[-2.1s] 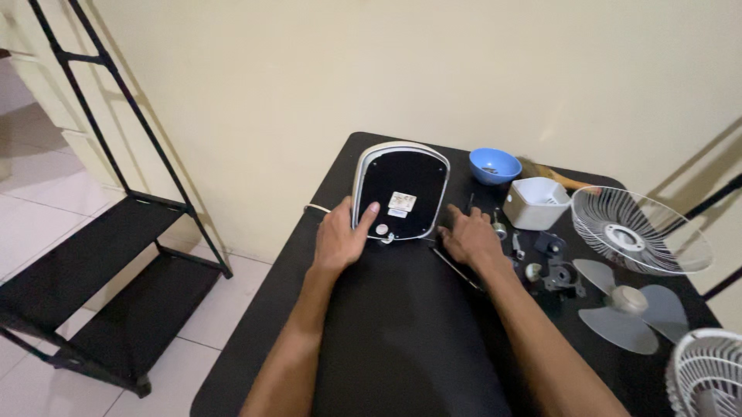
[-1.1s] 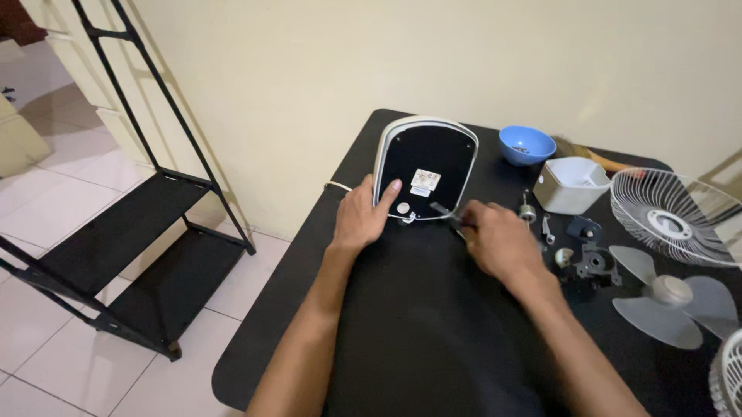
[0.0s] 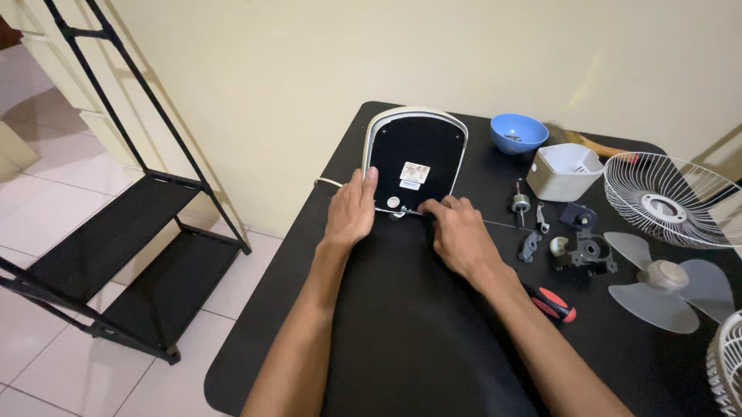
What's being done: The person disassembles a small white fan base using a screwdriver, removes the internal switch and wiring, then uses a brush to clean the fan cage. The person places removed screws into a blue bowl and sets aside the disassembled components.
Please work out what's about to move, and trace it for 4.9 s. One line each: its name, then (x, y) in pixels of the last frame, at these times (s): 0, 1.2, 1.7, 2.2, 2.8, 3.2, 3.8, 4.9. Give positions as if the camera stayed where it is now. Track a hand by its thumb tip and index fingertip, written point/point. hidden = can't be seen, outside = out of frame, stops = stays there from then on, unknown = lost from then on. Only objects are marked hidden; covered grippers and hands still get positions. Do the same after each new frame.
black base cover plate: (415, 166) (418, 166) (415, 169) (419, 170) (416, 169) (414, 171) (413, 172) (460, 206)
small black screwdriver: (424, 214) (426, 214) (461, 209) (497, 209) (490, 172) (491, 178) (493, 189) (493, 189)
left hand: (371, 168)/(370, 192) (373, 169)/(369, 193) (373, 171)/(366, 190) (394, 180)/(366, 179) (394, 186)/(369, 183) (390, 186)/(371, 189) (386, 186)/(374, 190) (421, 187)/(414, 206)
right hand: (439, 224)/(423, 209) (418, 216)/(423, 216) (461, 206)/(454, 217) (504, 205)/(491, 208) (493, 183)/(497, 180) (477, 175)/(482, 174) (456, 199)/(454, 187) (493, 202)/(516, 199)

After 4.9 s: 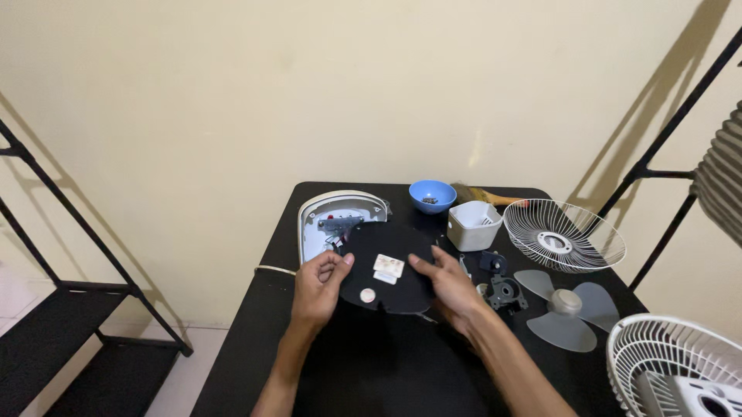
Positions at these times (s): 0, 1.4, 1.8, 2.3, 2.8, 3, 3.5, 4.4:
black base cover plate: (388, 266) (413, 277) (405, 285) (352, 319) (324, 360) (314, 371) (288, 411) outside
left hand: (351, 256)/(348, 274) (321, 262)/(286, 247) (354, 267)/(346, 268) (316, 298)/(308, 310) (285, 334)/(271, 335) (280, 325)/(257, 343) (284, 326)/(261, 337) (332, 257)/(301, 239)
right hand: (413, 260)/(436, 251) (445, 250)/(434, 247) (434, 259)/(423, 258) (384, 294)/(377, 294) (347, 344)/(362, 305) (334, 355)/(352, 315) (327, 364)/(335, 338) (433, 342)/(445, 307)

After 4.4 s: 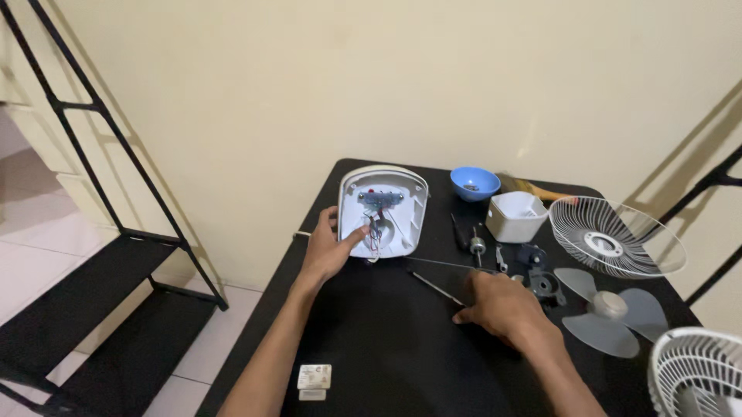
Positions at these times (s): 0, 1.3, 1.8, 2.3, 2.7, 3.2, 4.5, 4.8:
red and black screwdriver: (466, 308) (462, 261) (461, 258) (459, 245) (458, 235) (448, 234) (466, 231) (463, 233)
left hand: (367, 229)/(339, 209) (377, 238)/(353, 234) (381, 239)/(354, 234) stops
right hand: (459, 321)/(474, 291) (459, 259)/(455, 253) (458, 252)/(454, 255) (467, 238)/(456, 238) (454, 224)/(456, 242) (441, 234)/(459, 217) (465, 248)/(477, 223) (469, 230)/(486, 248)

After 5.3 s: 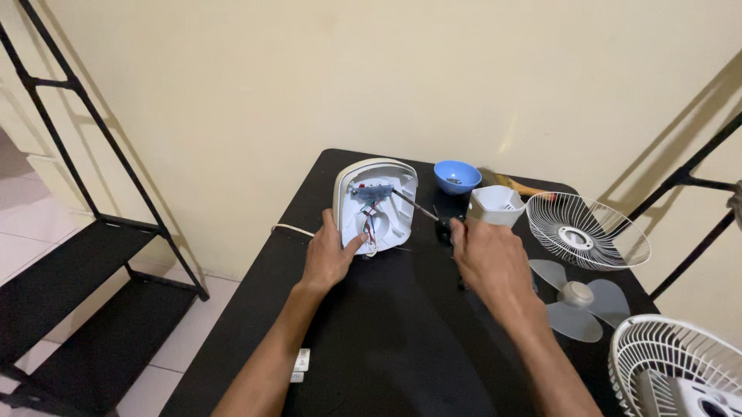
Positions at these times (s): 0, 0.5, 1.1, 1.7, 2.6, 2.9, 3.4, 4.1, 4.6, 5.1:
red and black screwdriver: (444, 225) (442, 223) (443, 224) (446, 232) (445, 235) (452, 237) (454, 256) (461, 250) (497, 233) (513, 196)
small metal screw: hidden hidden hidden hidden (391, 191) (398, 193) (374, 206) (370, 207) (445, 187) (459, 181)
left hand: (365, 235)/(340, 219) (365, 235)/(338, 221) (365, 234)/(337, 218) (366, 234)/(338, 218) (366, 233)/(340, 214) (369, 236)/(329, 202) (364, 213)/(357, 207) (372, 211)/(372, 206) (450, 187)/(453, 183) (460, 176)/(461, 174)
right hand: (453, 228)/(467, 248) (454, 228)/(470, 241) (445, 236)/(465, 228) (453, 250)/(467, 232) (451, 238)/(461, 246) (461, 245)/(468, 257) (463, 259)/(466, 267) (464, 254)/(471, 268) (494, 246)/(495, 250) (509, 207)/(507, 214)

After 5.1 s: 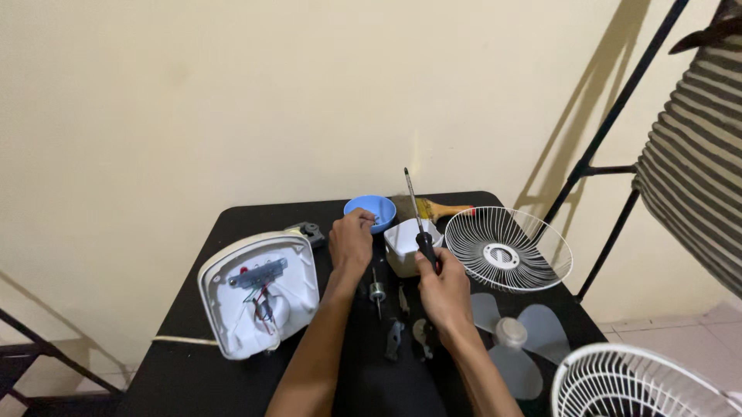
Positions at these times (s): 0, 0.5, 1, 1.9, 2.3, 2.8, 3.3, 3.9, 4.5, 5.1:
red and black screwdriver: (423, 239) (421, 232) (410, 231) (336, 292) (302, 337) (300, 332) (301, 332) (304, 339) (295, 340) (296, 347)
left hand: (369, 219)/(370, 216) (367, 218)/(368, 215) (385, 221)/(381, 208) (200, 302)/(157, 280) (228, 320)/(201, 287) (230, 323)/(210, 289) (231, 322)/(208, 291) stops
right hand: (420, 255)/(423, 259) (418, 245)/(422, 247) (406, 246)/(408, 252) (347, 320)/(347, 329) (317, 352)/(325, 354) (309, 347)/(317, 347) (312, 347)/(320, 343) (308, 362)/(319, 340) (314, 366)/(312, 328) (305, 377)/(312, 337)

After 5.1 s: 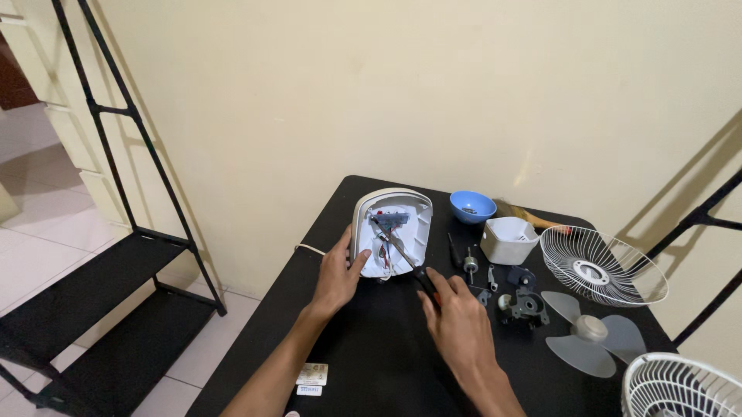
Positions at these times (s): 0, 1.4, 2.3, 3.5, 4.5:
red and black screwdriver: (420, 273) (412, 280) (417, 278) (415, 271) (417, 252)
right hand: (423, 296)/(432, 271) (416, 300)/(425, 276) (418, 296)/(430, 276) (412, 284)/(425, 281) (417, 254)/(429, 261)

